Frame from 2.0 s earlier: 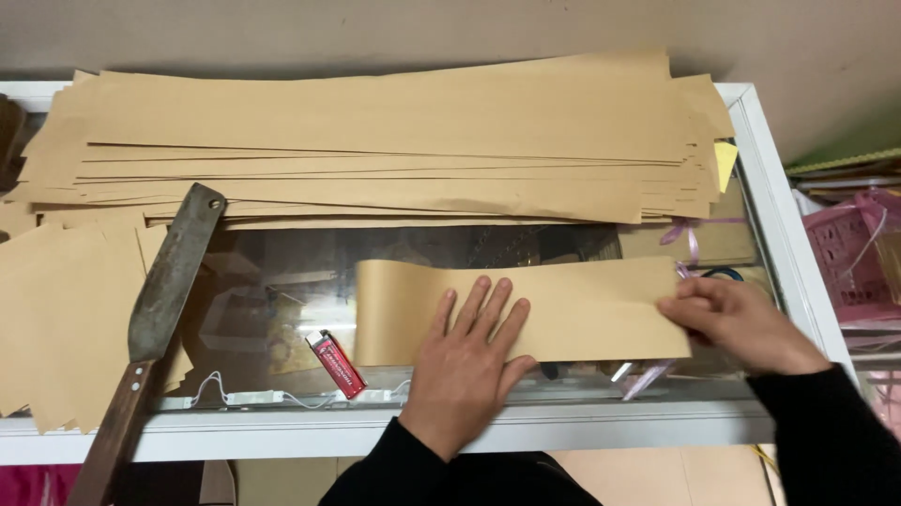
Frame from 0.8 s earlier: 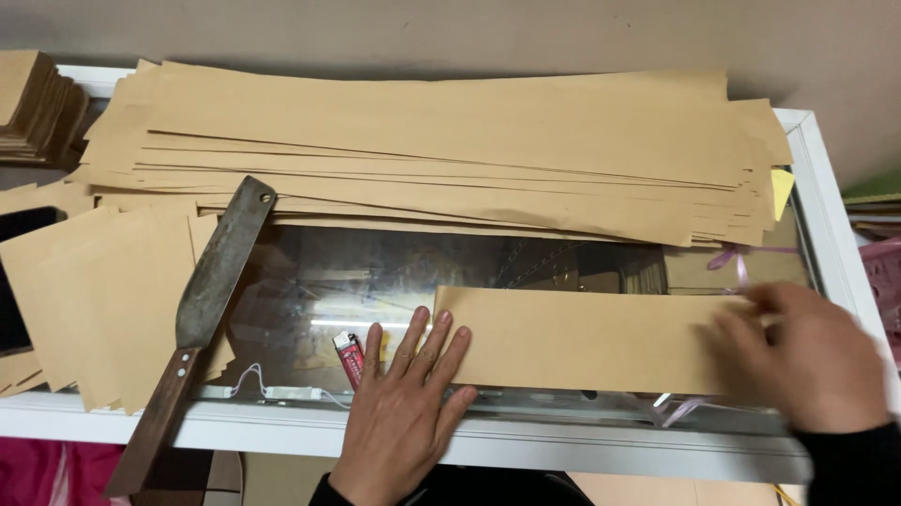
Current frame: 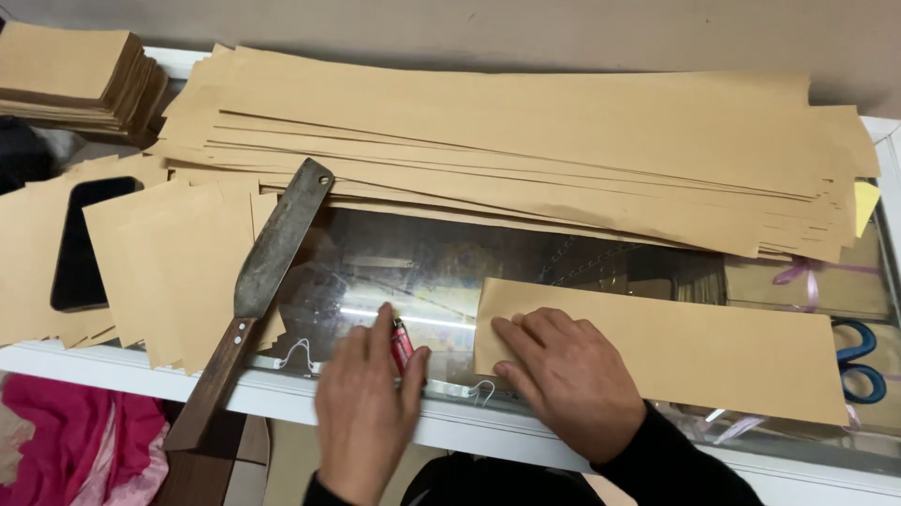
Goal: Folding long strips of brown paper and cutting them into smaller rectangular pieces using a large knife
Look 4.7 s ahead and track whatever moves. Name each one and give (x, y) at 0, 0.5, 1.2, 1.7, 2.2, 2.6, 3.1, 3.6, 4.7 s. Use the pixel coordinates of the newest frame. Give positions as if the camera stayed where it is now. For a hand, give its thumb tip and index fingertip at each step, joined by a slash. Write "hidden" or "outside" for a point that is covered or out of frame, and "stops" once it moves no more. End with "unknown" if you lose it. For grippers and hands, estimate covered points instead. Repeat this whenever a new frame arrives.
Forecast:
folded brown paper strip: (659, 351) (661, 349) (658, 350) (658, 352) (660, 354) (652, 346) (638, 403) (601, 429) (605, 381)
red lighter: (401, 347) (450, 322) (474, 264) (476, 293) (467, 370) (424, 348) hidden hidden (430, 401)
large knife with wooden handle: (253, 302) (253, 302) (253, 302) (253, 302) (253, 302) (253, 302) (253, 302) (253, 302) (266, 286)
left hand: (425, 353)/(388, 310) (467, 334)/(467, 309) (479, 271)/(477, 268) (477, 305)/(476, 306) (466, 378)/(470, 370) (422, 351)/(407, 300) (484, 343)/(467, 299) (490, 350)/(477, 293) (277, 322)/(233, 299)
right hand: (495, 368)/(497, 325) (492, 372)/(499, 333) (487, 379)/(495, 331) (492, 375)/(497, 333) (496, 373)/(498, 334) (549, 347)/(570, 273) (526, 363)/(574, 277) (572, 343)/(585, 344) (587, 340)/(566, 338)

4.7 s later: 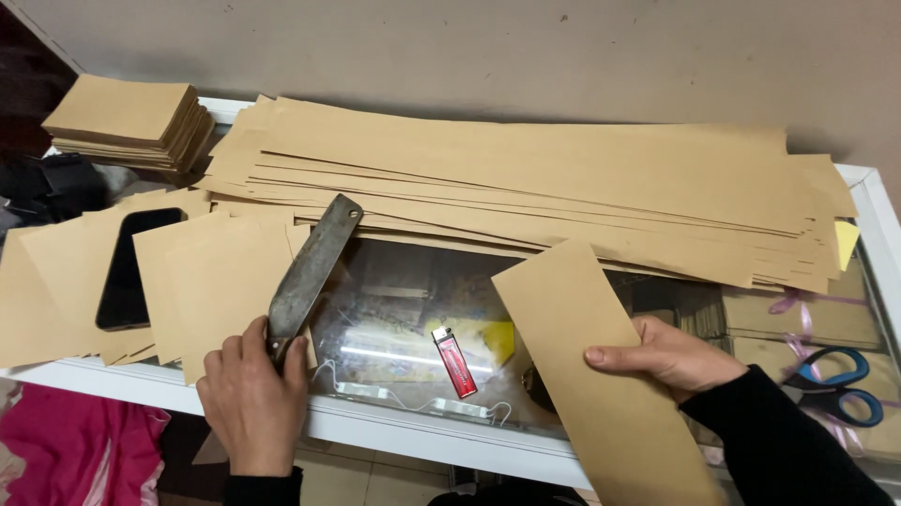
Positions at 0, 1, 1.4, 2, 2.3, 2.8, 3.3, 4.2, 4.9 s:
folded brown paper strip: (612, 401) (650, 392) (634, 401) (629, 408) (645, 411) (647, 428) (657, 430) (652, 437) (637, 445)
large knife with wooden handle: (291, 309) (403, 357) (447, 359) (474, 342) (459, 354) (485, 368) (466, 374) (472, 370) (490, 364)
left hand: (302, 342)/(262, 320) (396, 395)/(375, 356) (463, 386)/(428, 344) (479, 374)/(446, 339) (457, 388)/(429, 350) (486, 402)/(456, 359) (464, 410)/(435, 362) (471, 406)/(446, 352) (494, 403)/(461, 357)
right hand: (594, 360)/(574, 361) (628, 342)/(613, 347) (599, 366)/(586, 371) (603, 378)/(586, 378) (616, 380)/(601, 380) (611, 395)/(594, 398) (624, 402)/(609, 404) (615, 410)/(600, 408) (605, 429)/(586, 424)

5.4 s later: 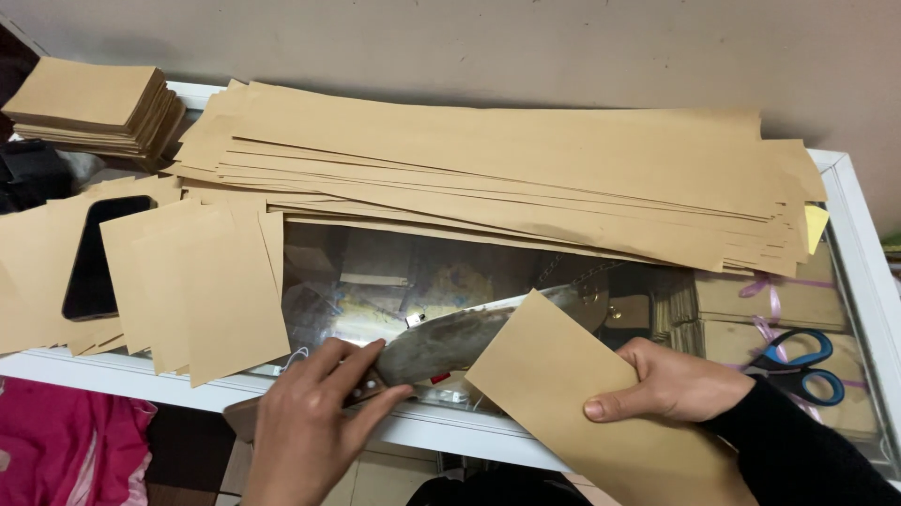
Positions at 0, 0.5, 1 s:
folded brown paper strip: (619, 433) (623, 396) (610, 370)
large knife with wooden handle: (411, 357) (309, 308) (299, 309)
left hand: (409, 393)/(381, 342) (320, 340)/(279, 324) (396, 346)/(389, 324)
right hand: (589, 416)/(574, 417) (569, 334)/(568, 326) (570, 271)/(562, 260)

